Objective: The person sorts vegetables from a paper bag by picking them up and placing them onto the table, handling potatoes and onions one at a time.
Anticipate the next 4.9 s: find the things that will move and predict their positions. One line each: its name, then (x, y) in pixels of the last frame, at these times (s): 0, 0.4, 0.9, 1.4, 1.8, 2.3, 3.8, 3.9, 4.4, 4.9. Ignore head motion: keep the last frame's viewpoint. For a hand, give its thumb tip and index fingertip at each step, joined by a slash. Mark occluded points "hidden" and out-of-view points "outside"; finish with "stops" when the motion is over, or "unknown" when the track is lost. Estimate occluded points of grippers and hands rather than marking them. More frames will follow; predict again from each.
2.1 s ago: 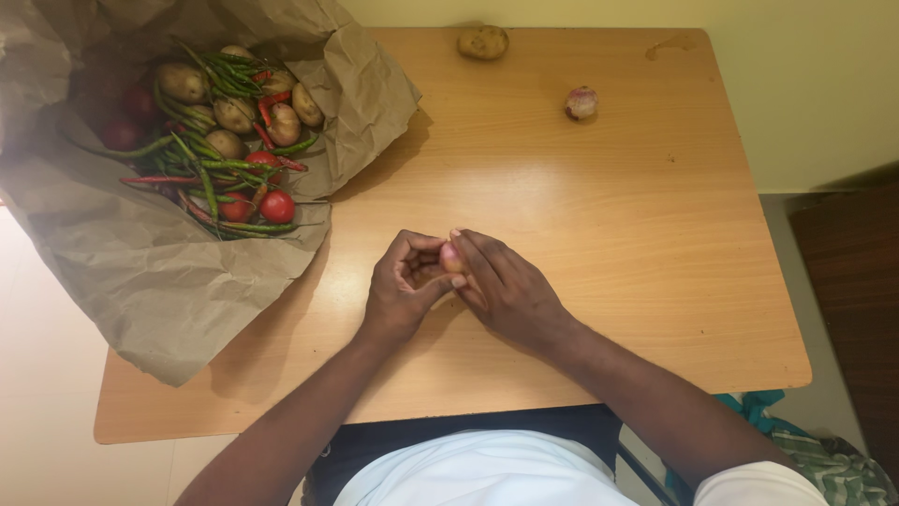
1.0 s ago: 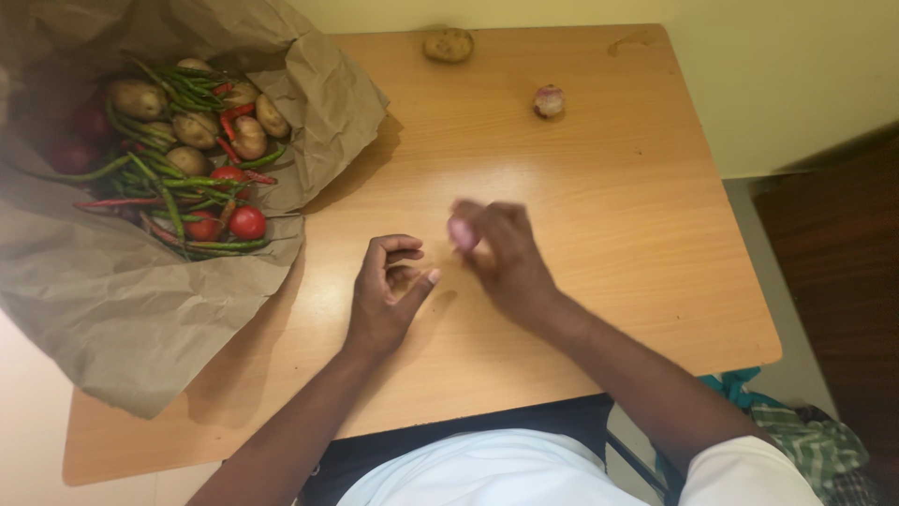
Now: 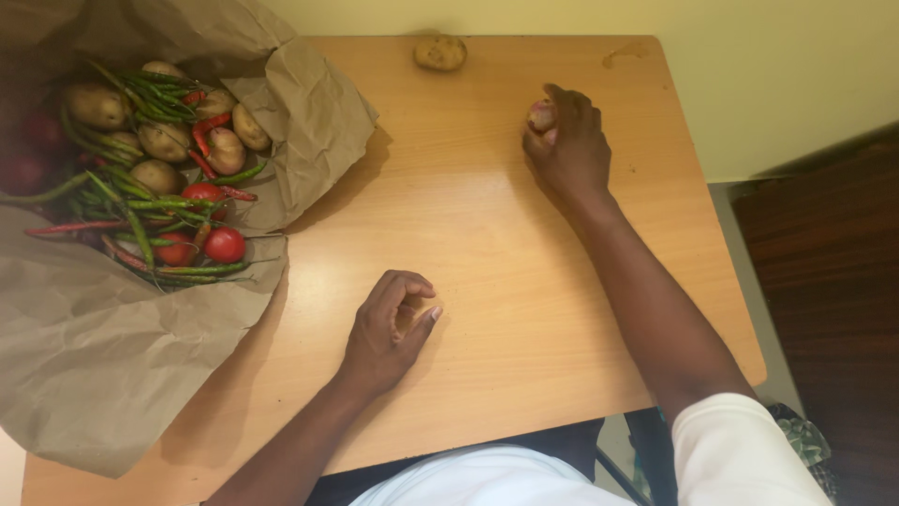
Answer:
small pink and white onion: (542, 117) (544, 137) (547, 141) stops
right hand: (528, 133)/(550, 90) (540, 151)/(538, 125) (536, 154)/(552, 108) (586, 145)/(594, 115) (578, 169)/(584, 117) (568, 175)/(584, 116) (569, 177)/(593, 109) (570, 176)/(593, 112) (570, 159)/(590, 134) (570, 182)/(592, 113)

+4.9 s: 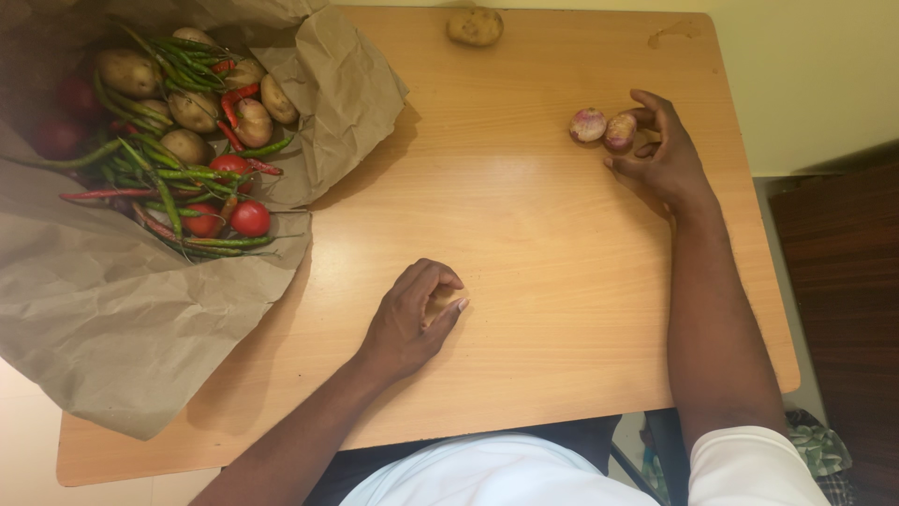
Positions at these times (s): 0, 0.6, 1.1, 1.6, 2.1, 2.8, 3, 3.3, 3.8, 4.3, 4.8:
small yellow-brown potato: (278, 98) (278, 98) (278, 98) (307, 116) (347, 140) (447, 259) (471, 287) (471, 289) (476, 315) (471, 314) (468, 307)
left hand: (461, 301)/(454, 287) (466, 306)/(460, 290) (465, 320)/(464, 304) (463, 318)/(461, 300) (439, 277)/(449, 250) (467, 303)/(464, 269) (463, 295)/(461, 268) (473, 316)/(461, 271) (470, 323)/(475, 292) (469, 318)/(471, 275) (466, 309)/(465, 271)
right hand: (605, 168)/(635, 94) (635, 106)/(637, 94) (296, 149)/(271, 126) (284, 99)/(266, 79) (353, 162)/(337, 114) (460, 315)/(451, 264) (458, 314)/(459, 272) (458, 325)/(458, 253) (454, 332)/(446, 282) (458, 325)/(444, 283) (445, 321)/(445, 279)

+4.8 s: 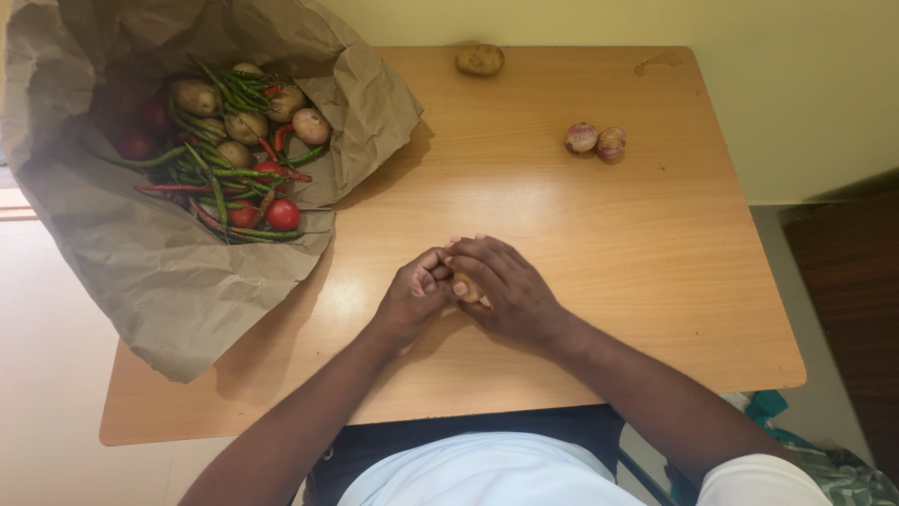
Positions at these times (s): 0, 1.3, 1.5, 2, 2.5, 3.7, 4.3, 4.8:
small yellow-brown potato: (468, 285) (459, 267) (462, 272) (467, 282) (458, 272) (452, 272) (454, 270) (461, 276)
left hand: (465, 286)/(468, 259) (458, 282)/(445, 256) (465, 289)/(444, 258) (474, 301)/(460, 268) (464, 294)/(455, 254) (455, 283)/(457, 260) (466, 295)/(450, 246) (467, 303)/(454, 253)
right hand: (448, 298)/(445, 254) (457, 302)/(460, 232) (455, 294)/(444, 256) (454, 302)/(444, 246) (453, 304)/(449, 231) (446, 296)/(439, 260) (456, 297)/(445, 240) (456, 307)/(455, 234)

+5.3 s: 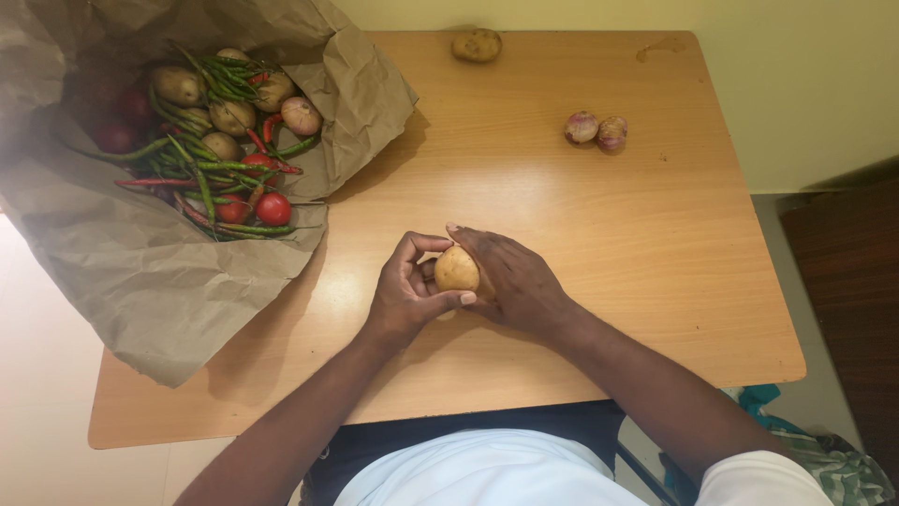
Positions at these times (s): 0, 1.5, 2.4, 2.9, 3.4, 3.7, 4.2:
left hand: (471, 294)/(448, 247) (462, 278)/(445, 248) (473, 291)/(452, 245) (467, 286)/(455, 250) stops
right hand: (455, 300)/(453, 231) (454, 292)/(445, 243) (459, 293)/(452, 241) (456, 298)/(453, 235) (455, 300)/(454, 232) (454, 297)/(442, 245) (451, 292)/(444, 244)

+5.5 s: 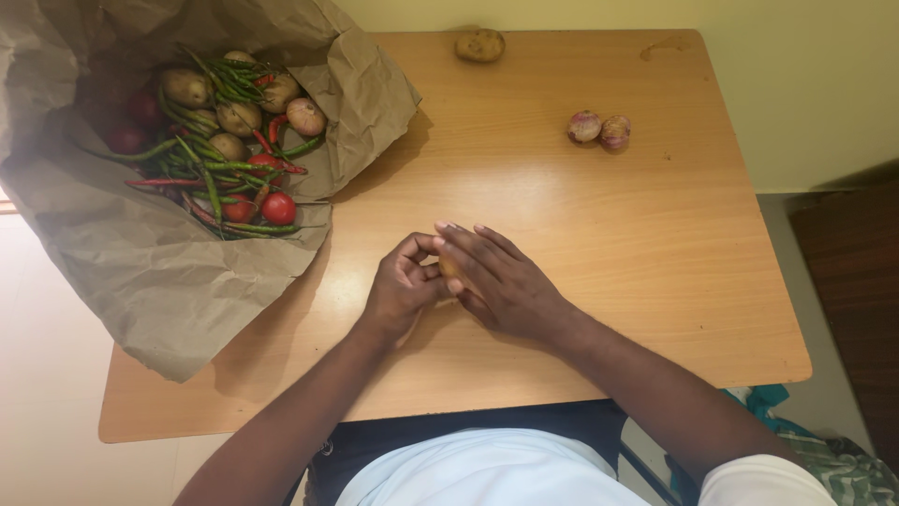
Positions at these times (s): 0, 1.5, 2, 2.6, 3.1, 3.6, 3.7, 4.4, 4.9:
small yellow-brown potato: (449, 267) (442, 268) (451, 275) (462, 281) (458, 282) (462, 279) (460, 274) (462, 268) (449, 262)
left hand: (458, 280)/(450, 245) (458, 289)/(435, 235) (459, 282)/(460, 264) (470, 301)/(443, 239) (463, 290)/(456, 264) (468, 303)/(456, 262) (467, 300)/(455, 254) (466, 288)/(457, 266) (450, 278)/(445, 252)
right hand: (450, 294)/(441, 238) (453, 290)/(442, 252) (453, 301)/(439, 246) (457, 302)/(445, 258) (452, 301)/(443, 258) (455, 313)/(446, 239) (456, 307)/(448, 242) (452, 296)/(440, 253) (448, 293)/(448, 243)

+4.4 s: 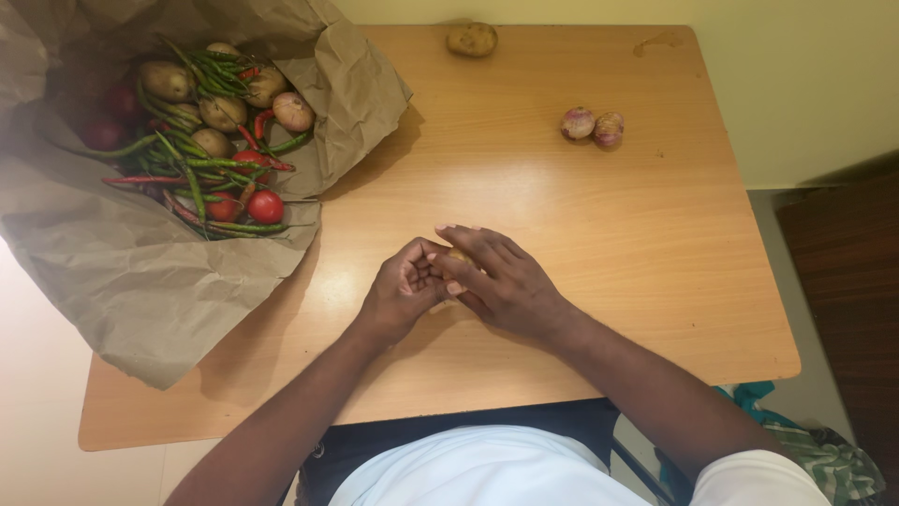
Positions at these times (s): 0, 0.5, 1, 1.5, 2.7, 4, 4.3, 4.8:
left hand: (461, 284)/(452, 262) (445, 274)/(439, 248) (461, 292)/(452, 251) (462, 293)/(447, 253) (456, 279)/(444, 240) (452, 273)/(449, 255) (461, 283)/(455, 246) (462, 288)/(458, 254)
right hand: (446, 292)/(435, 248) (443, 289)/(443, 239) (448, 297)/(446, 223) (448, 301)/(439, 241) (450, 288)/(453, 227) (444, 296)/(435, 247) (455, 293)/(455, 224) (455, 298)/(457, 227)

